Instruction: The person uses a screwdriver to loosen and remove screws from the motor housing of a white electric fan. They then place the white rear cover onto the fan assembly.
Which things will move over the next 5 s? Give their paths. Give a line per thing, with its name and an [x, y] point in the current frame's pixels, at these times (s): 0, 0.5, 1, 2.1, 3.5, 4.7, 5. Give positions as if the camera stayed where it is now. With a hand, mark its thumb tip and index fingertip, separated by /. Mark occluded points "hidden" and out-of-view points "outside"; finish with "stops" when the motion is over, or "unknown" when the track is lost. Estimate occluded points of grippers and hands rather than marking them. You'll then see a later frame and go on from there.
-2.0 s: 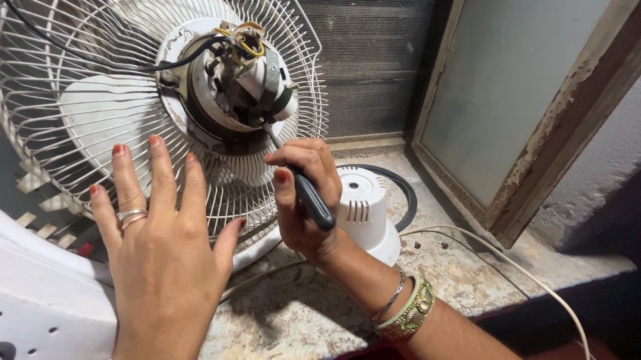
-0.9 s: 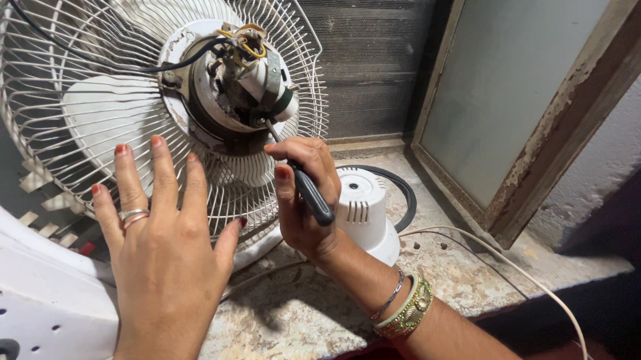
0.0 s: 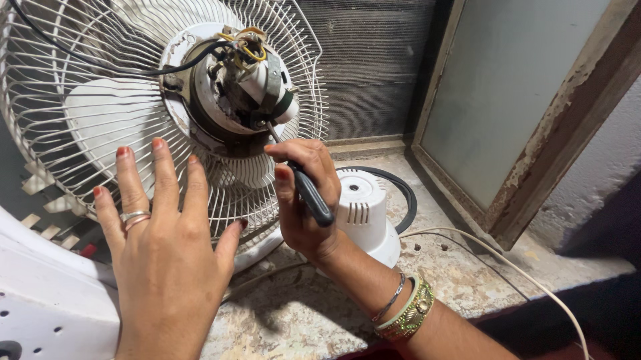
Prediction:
right hand: [279, 168]/[275, 152] [284, 169]/[277, 159] [281, 167]/[274, 153] [283, 168]/[276, 160] [293, 166]/[285, 153] [281, 167]/[277, 150] [283, 167]/[277, 150]

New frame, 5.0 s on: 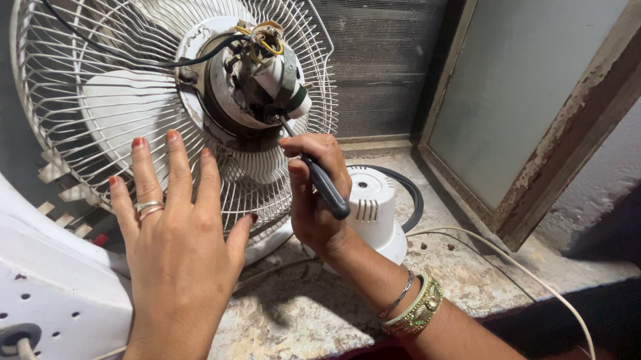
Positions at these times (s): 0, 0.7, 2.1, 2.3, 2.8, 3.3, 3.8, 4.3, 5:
black-handled screwdriver: [314, 171] [317, 172] [314, 170] [314, 175] [313, 172] [318, 171] [322, 170] [333, 167] [332, 168]
right hand: [295, 163]/[288, 146] [296, 161]/[289, 152] [290, 161]/[287, 148] [295, 160]/[287, 152] [295, 161]/[289, 152] [302, 157]/[294, 150] [305, 157]/[297, 152] [317, 151]/[298, 144] [318, 156]/[299, 147]

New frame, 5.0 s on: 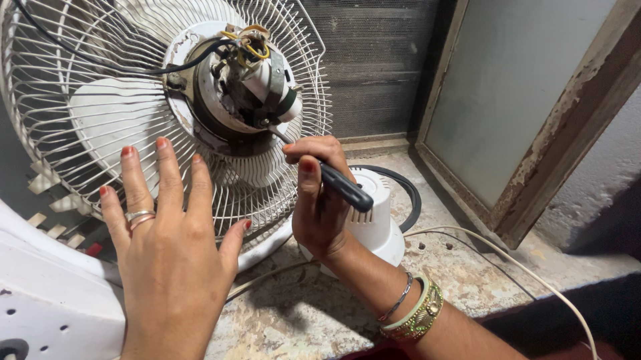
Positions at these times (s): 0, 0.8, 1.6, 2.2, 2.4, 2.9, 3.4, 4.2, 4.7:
black-handled screwdriver: [322, 171] [302, 171] [295, 166] [290, 168] [289, 166] [293, 161] [280, 158] [290, 164] [295, 165]
left hand: [245, 227]/[196, 162] [239, 230]/[197, 161] [241, 228]/[198, 161] [241, 228]/[197, 161] [239, 227]/[196, 159] [240, 229]/[196, 160] [226, 244]/[198, 160] [236, 236]/[199, 163] [236, 233]/[198, 161]
right hand: [308, 160]/[289, 151] [281, 163]/[276, 144] [272, 161]/[271, 132] [264, 164]/[264, 137] [265, 162]/[265, 137] [271, 155]/[266, 129] [256, 154]/[256, 131] [267, 156]/[266, 137] [269, 153]/[269, 140]

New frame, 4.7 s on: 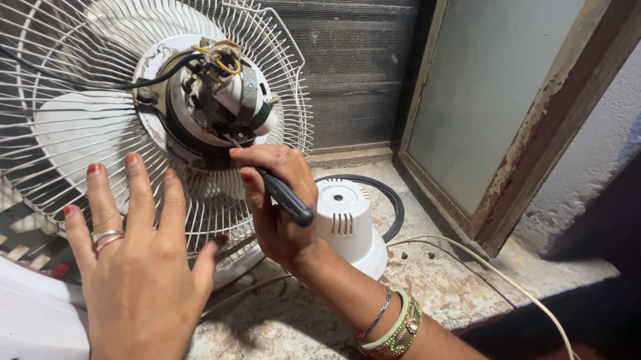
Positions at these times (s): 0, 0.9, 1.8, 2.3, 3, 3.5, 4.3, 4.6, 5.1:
black-handled screwdriver: [267, 181] [272, 178] [280, 178] [278, 179] [245, 161] [205, 182] [176, 162] [172, 165] [108, 154]
left hand: [211, 249]/[170, 177] [214, 249]/[170, 177] [218, 246]/[173, 177] [217, 250]/[173, 177] [204, 258]/[169, 177] [162, 219]/[142, 174] [207, 203]/[171, 156] [200, 205]/[169, 153] [104, 178]/[82, 152]
right hand: [239, 170]/[241, 156] [253, 170]/[248, 150] [258, 166]/[248, 147] [257, 170]/[246, 156] [215, 153]/[220, 127] [186, 179]/[205, 151] [174, 178]/[174, 127] [170, 175]/[173, 114] [138, 213]/[135, 143]

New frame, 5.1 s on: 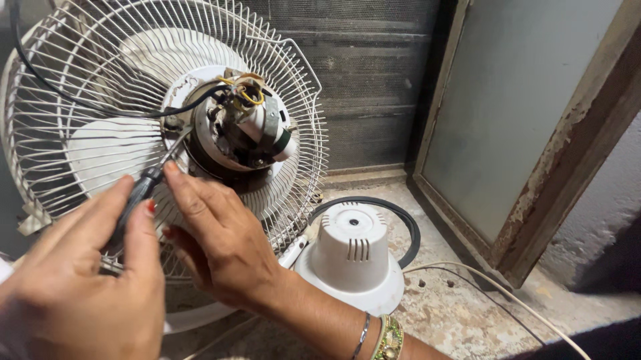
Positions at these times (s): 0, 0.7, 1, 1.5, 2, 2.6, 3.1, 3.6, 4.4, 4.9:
black-handled screwdriver: [148, 182] [73, 117] [82, 106] [97, 54] [122, 69] [83, 52] [81, 54] [67, 54] [58, 47] [54, 42]
left hand: [143, 204]/[126, 181] [50, 97]/[69, 79] [76, 104]/[37, 64] [97, 30]/outside [117, 61]/[97, 24] [59, 20]/outside [58, 26]/outside [39, 24]/outside [34, 15]/outside [38, 3]/outside
right hand: [170, 235]/[172, 170] [158, 266]/[151, 201] [158, 264]/[150, 201] [158, 266]/[149, 202] [157, 265]/[148, 202] [160, 266]/[150, 203] [158, 266]/[148, 203] stops

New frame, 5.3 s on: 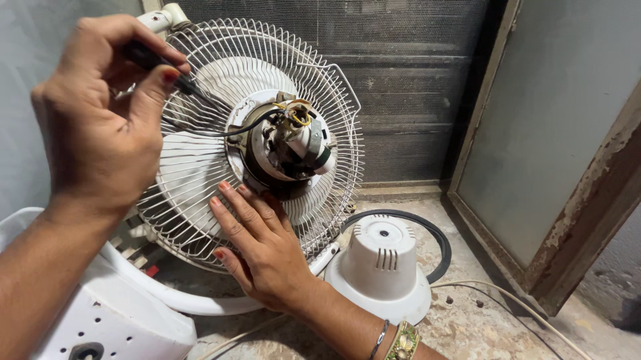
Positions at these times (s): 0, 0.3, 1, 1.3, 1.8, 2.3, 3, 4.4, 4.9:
black-handled screwdriver: [180, 81] [195, 93] [187, 86] [197, 98] [193, 96] [183, 92] [194, 96] [367, 312] [374, 246]
left hand: [175, 64]/[166, 50] [191, 82]/[182, 63] [189, 74]/[176, 51] [197, 90]/[188, 62] [195, 89]/[184, 60] [185, 77]/[172, 55] [196, 90]/[187, 63] [350, 326]/[363, 310] [328, 290]/[329, 271]
right hand: [217, 252]/[215, 200] [217, 252]/[214, 200] [216, 252]/[214, 199] [215, 252]/[213, 200] [215, 252]/[213, 200] [216, 252]/[211, 201] [217, 252]/[213, 201] [363, 331]/[356, 294] [380, 261]/[382, 239]

